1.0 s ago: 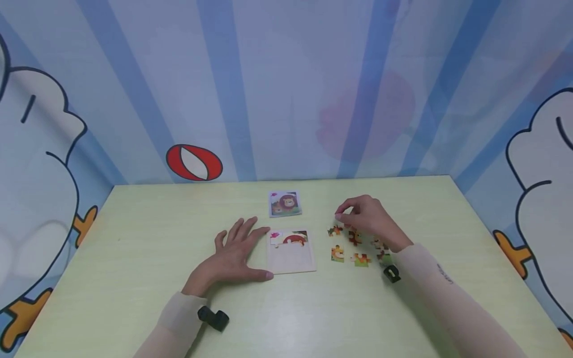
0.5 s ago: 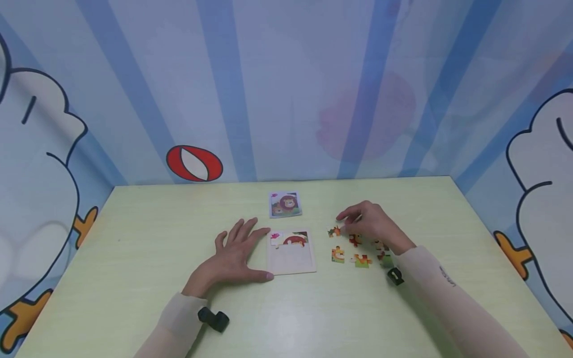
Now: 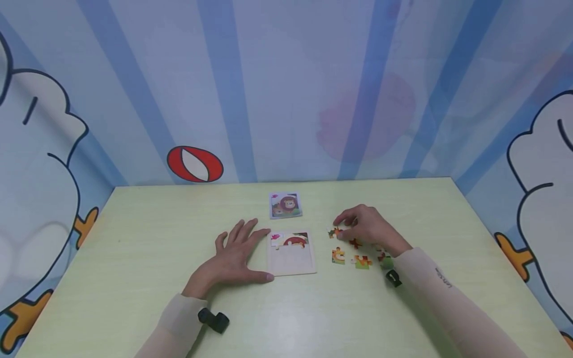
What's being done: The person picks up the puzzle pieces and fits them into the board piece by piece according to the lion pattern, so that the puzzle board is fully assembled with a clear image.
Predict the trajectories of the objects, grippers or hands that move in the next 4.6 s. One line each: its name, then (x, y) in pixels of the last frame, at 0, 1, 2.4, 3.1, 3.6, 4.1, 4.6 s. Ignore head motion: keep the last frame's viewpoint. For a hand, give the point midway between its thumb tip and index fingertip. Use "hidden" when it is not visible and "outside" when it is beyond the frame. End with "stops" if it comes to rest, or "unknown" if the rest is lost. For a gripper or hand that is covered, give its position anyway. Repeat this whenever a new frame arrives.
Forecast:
green and orange puzzle piece: (335, 233) (332, 231) (303, 235) (288, 241) (281, 251) stops
right hand: (331, 226) (330, 224) (304, 226) (290, 230) (284, 238) (281, 242) (281, 242)

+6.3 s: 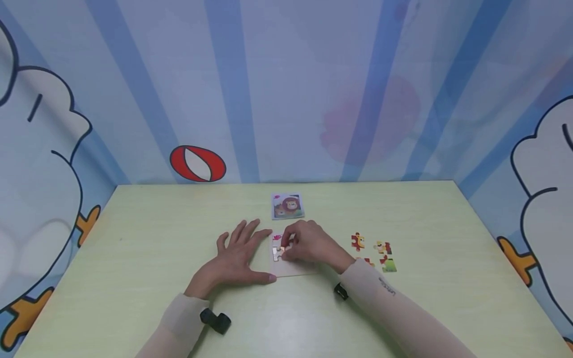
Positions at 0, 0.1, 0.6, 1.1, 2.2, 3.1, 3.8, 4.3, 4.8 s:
right hand: (283, 247) (283, 246) (282, 246) (281, 248) (278, 242) (321, 218) (348, 226) (349, 235) (352, 230)

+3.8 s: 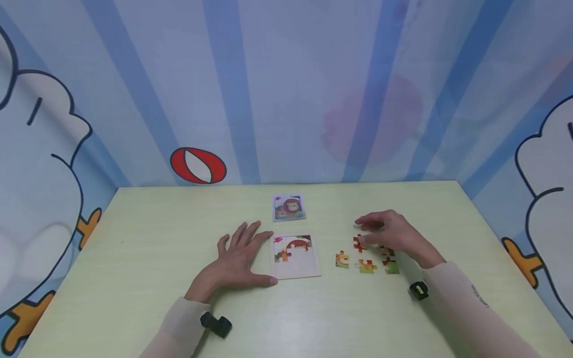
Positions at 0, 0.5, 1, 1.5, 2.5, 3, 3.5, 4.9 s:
red lion mane puzzle piece: (359, 243) (360, 241) (362, 236) (360, 235) (336, 227) (320, 229) (307, 237) (293, 253)
right hand: (350, 227) (351, 237) (354, 231) (353, 223) (332, 218) (317, 219) (305, 225) (290, 242)

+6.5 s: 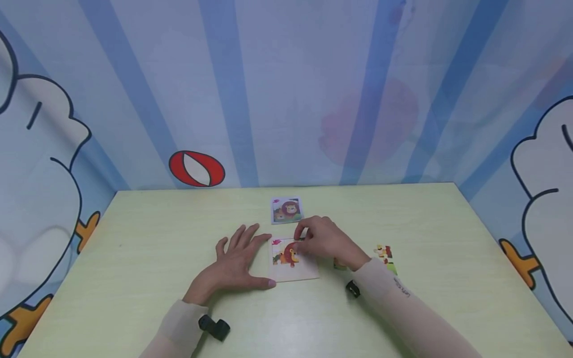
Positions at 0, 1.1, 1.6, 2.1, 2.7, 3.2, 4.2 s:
yellow and brown lion face puzzle piece: (383, 252) (383, 252) (383, 252) (383, 252) (382, 250) (382, 250) (377, 239)
right hand: (293, 240) (337, 228) (349, 226) (362, 230) (371, 243) (370, 246) (366, 233)

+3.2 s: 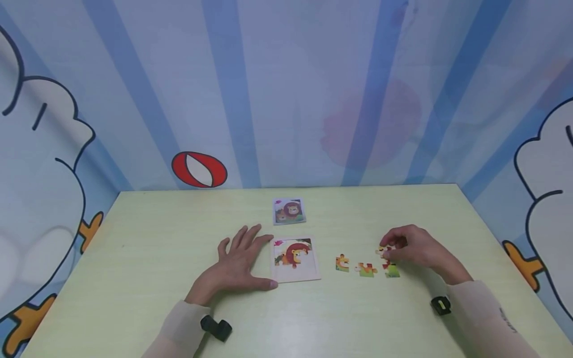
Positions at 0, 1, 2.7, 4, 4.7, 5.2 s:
yellow and brown lion face puzzle piece: (384, 252) (380, 240) (341, 236) (317, 244) (309, 251) (307, 254)
right hand: (373, 247) (369, 234) (336, 227) (314, 233) (308, 240) (305, 244)

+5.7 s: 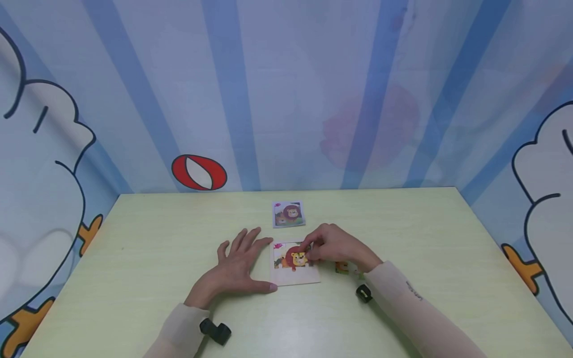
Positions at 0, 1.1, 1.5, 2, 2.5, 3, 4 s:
right hand: (301, 248) (299, 248) (307, 244) (323, 245) (332, 250) stops

